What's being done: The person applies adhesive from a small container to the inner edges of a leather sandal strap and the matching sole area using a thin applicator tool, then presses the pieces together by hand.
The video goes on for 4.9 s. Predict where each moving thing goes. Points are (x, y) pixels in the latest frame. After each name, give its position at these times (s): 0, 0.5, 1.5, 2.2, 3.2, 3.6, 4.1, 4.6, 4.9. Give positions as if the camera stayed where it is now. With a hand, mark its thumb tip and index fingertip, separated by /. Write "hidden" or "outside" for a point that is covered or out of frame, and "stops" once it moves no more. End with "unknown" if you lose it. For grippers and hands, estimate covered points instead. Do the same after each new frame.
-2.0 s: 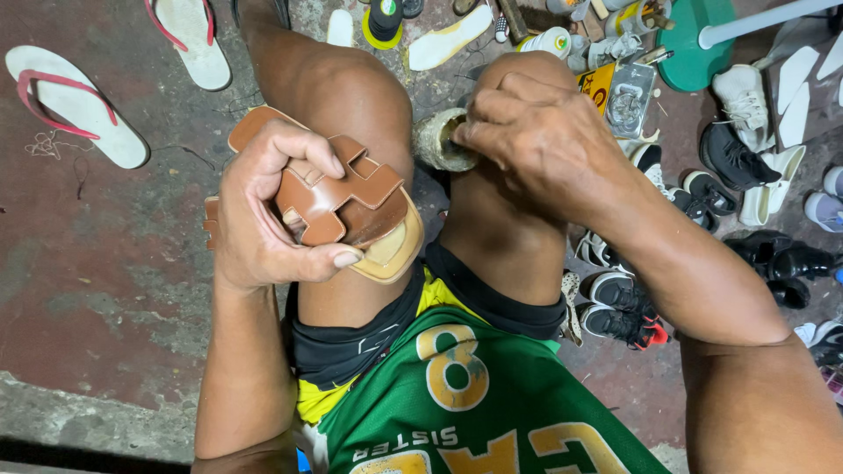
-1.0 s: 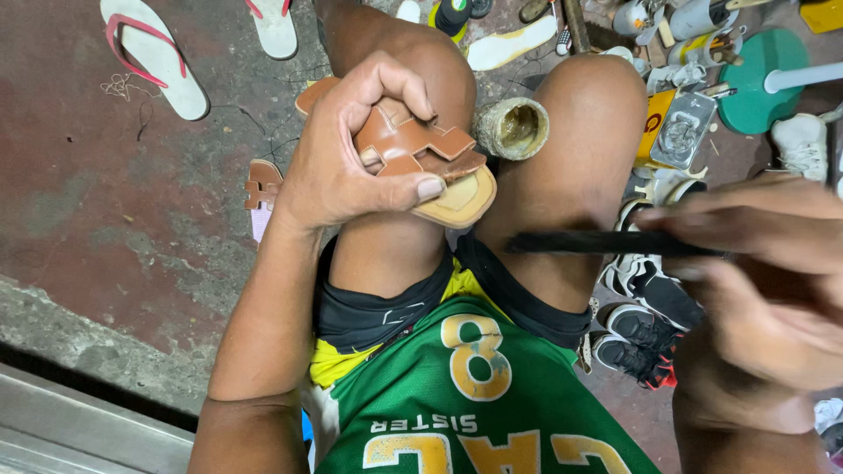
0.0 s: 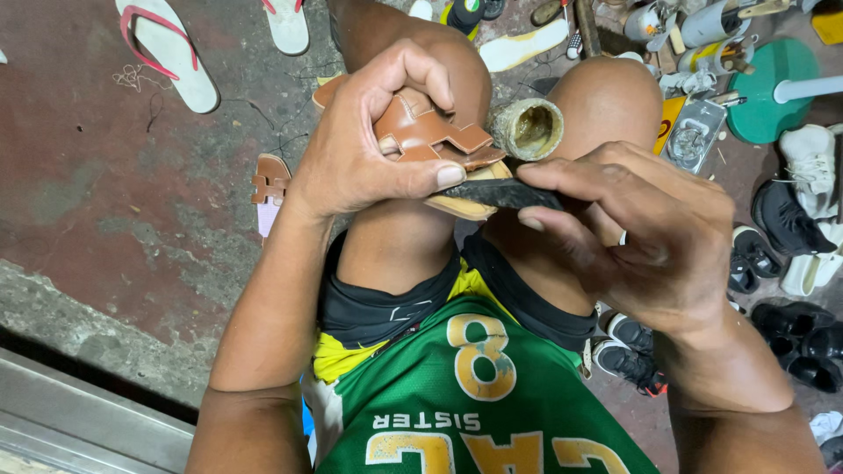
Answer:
brown leather sandal: (429, 145) (430, 145) (437, 158) (440, 157) (440, 154) (442, 159) (436, 153) (426, 163) (417, 163)
thin dark applicator tool: (507, 195) (512, 201) (531, 207) (586, 231) (527, 216) (503, 219) (534, 209) (633, 227) (639, 163)
left hand: (452, 181)/(438, 112) (453, 180)/(437, 111) (456, 124)/(440, 87) (459, 122)/(440, 83) (465, 118)/(446, 80) (468, 126)/(450, 87) (460, 118)/(439, 83) (435, 132)/(417, 94) (412, 145)/(400, 95)
right hand: (523, 219)/(538, 165) (526, 227)/(544, 179) (545, 232)/(586, 187) (638, 252)/(654, 224) (548, 237)/(572, 221) (527, 245)/(523, 237) (559, 244)/(568, 230) (635, 213)/(678, 206) (650, 176)/(694, 168)

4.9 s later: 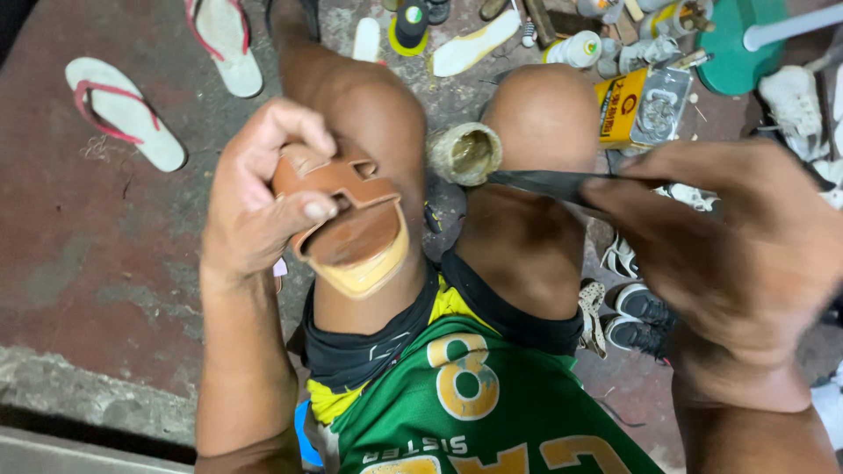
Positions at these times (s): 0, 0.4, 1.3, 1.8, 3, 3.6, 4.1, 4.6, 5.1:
brown leather sandal: (342, 217) (356, 213) (364, 186) (364, 181) (363, 179) (372, 191) (370, 190) (362, 185) (355, 189)
thin dark applicator tool: (560, 186) (580, 192) (615, 202) (587, 239) (454, 240) (396, 253) (446, 236) (455, 250) (533, 219)
left hand: (327, 206)/(317, 151) (332, 215)/(323, 158) (344, 143)/(336, 110) (356, 117)/(352, 107) (362, 120)/(358, 104) (383, 148)/(376, 122) (369, 141)/(364, 114) (358, 135)/(354, 108) (344, 138)/(339, 106)
right hand: (575, 197)/(613, 187) (504, 185)/(493, 160) (664, 190)/(681, 175) (618, 247)/(644, 217) (452, 252)/(478, 227) (418, 268)/(417, 253) (463, 250)/(466, 229) (466, 243)/(479, 234) (531, 215)/(564, 186)

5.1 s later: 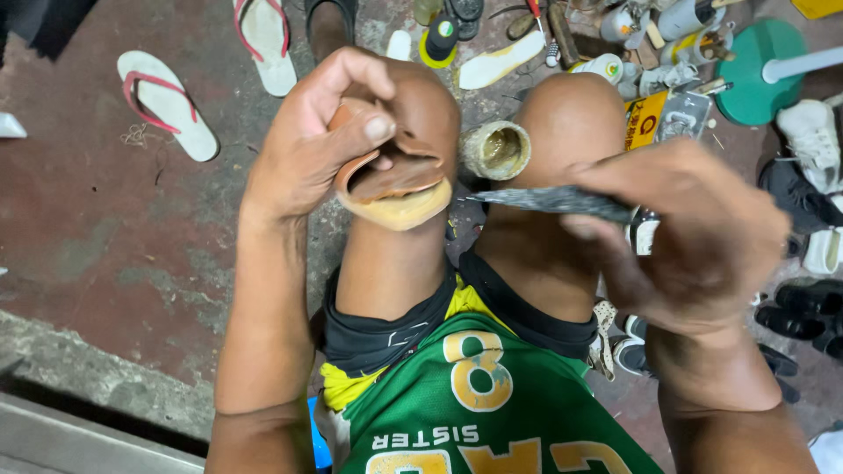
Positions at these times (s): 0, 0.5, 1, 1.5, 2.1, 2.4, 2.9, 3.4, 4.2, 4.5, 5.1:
brown leather sandal: (390, 171) (378, 182) (382, 181) (380, 177) (381, 178) (380, 178) (367, 162) (380, 164) (382, 163) stops
thin dark applicator tool: (560, 201) (522, 149) (506, 154) (506, 150) (508, 151) (508, 156) (588, 189) (606, 217) (465, 189) (454, 184) (471, 182)
left hand: (385, 121)/(381, 94) (360, 148)/(356, 114) (362, 154)/(358, 123) (360, 145)/(353, 114) (359, 147)/(355, 116) (361, 146)/(357, 115) (345, 113)/(347, 83) (369, 90)/(377, 84) (377, 90)/(384, 85) stops
right hand: (558, 198)/(592, 170) (525, 172)/(537, 147) (511, 171)/(531, 164) (505, 161)/(528, 158) (527, 173)/(531, 164) (500, 167)/(524, 152) (645, 179)/(639, 172) (629, 232)/(662, 198) (514, 225)/(497, 207) (511, 229)/(488, 209) (526, 252)/(495, 209)

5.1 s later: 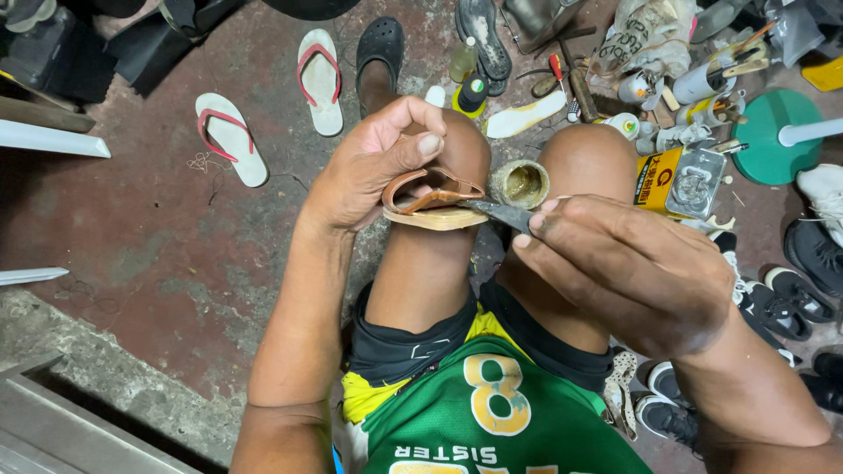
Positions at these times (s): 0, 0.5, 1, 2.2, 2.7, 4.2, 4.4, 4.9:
brown leather sandal: (432, 198) (429, 200) (427, 205) (430, 221) (415, 234) (411, 220) (423, 216) (425, 208)
thin dark applicator tool: (507, 215) (515, 213) (535, 238) (549, 259) (566, 185) (599, 187) (660, 240) (525, 232)
left hand: (432, 140)/(437, 135) (427, 143)/(432, 136) (424, 151)/(432, 136) (435, 188)/(439, 157) (403, 221)/(411, 181) (398, 186)/(405, 155) (416, 178)/(419, 152) (423, 155)/(431, 139)
right hand: (553, 277)/(527, 237) (552, 267)/(532, 233) (569, 274)/(575, 253) (573, 266)/(592, 231) (559, 203)/(586, 174) (629, 173)/(632, 173) (713, 213)/(705, 216) (542, 251)/(576, 219)

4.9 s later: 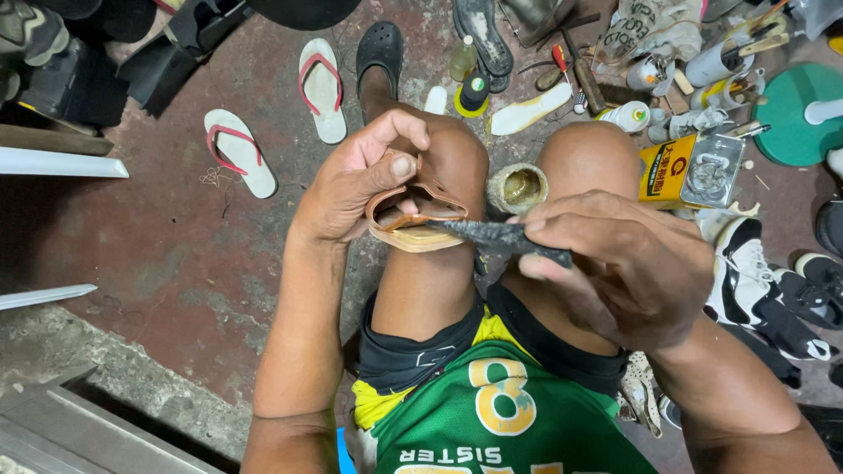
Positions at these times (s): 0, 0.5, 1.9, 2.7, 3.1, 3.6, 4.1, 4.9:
brown leather sandal: (415, 215) (408, 211) (402, 207) (402, 245) (397, 244) (389, 233) (388, 227) (403, 231)
thin dark applicator tool: (503, 238) (493, 231) (474, 226) (556, 185) (521, 167) (522, 178) (515, 179) (591, 264)
left hand: (408, 163)/(419, 146) (398, 158)/(413, 140) (390, 171)/(409, 142) (384, 227)/(398, 187) (382, 227)/(392, 189) (362, 214)/(375, 183) (361, 203)/(373, 178) (391, 205)/(401, 167)
right hand: (523, 256)/(552, 224) (509, 249)/(538, 221) (519, 274)/(501, 247) (580, 216)/(558, 188) (540, 202)/(534, 185) (535, 194)/(530, 173) (530, 207)/(520, 180) (638, 248)/(646, 215)

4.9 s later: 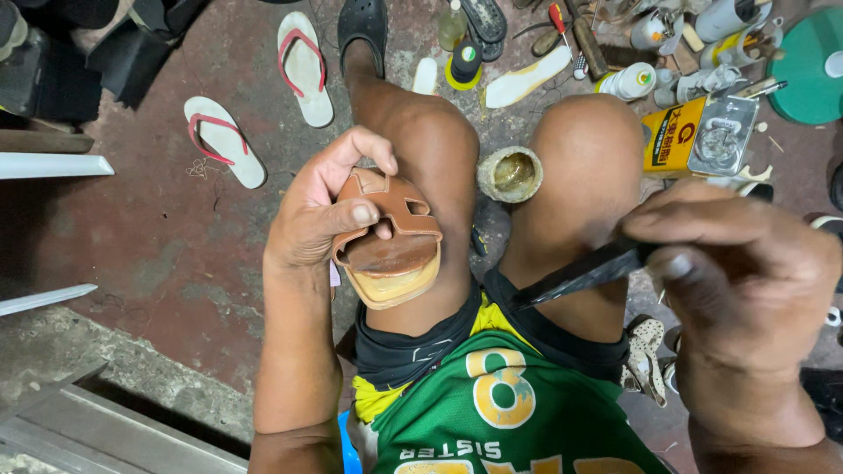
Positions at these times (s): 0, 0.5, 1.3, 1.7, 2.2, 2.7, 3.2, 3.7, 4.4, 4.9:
brown leather sandal: (386, 237) (389, 236) (388, 247) (392, 254) (401, 255) (409, 257) (381, 251) (373, 250) (352, 249) (367, 244)
thin dark applicator tool: (586, 273) (485, 281) (485, 271) (536, 320) (498, 314) (464, 309) (570, 175) (508, 173) hidden hidden
left hand: (370, 213)/(382, 166) (372, 213)/(385, 167) (372, 229)/(389, 175) (378, 240)/(394, 185) (399, 247)/(410, 189) (418, 254)/(422, 197) (362, 254)/(374, 199) (338, 255)/(362, 208) (296, 275)/(313, 229) (313, 256)/(336, 215)
right hand: (638, 255)/(647, 220) (514, 303)/(526, 265) (503, 294)/(518, 258) (549, 327)/(584, 298) (508, 306)/(490, 271) (503, 326)/(491, 290) (591, 212)/(596, 193) (535, 207)/(513, 179) (516, 216)/(496, 176) (513, 207)/(508, 185)

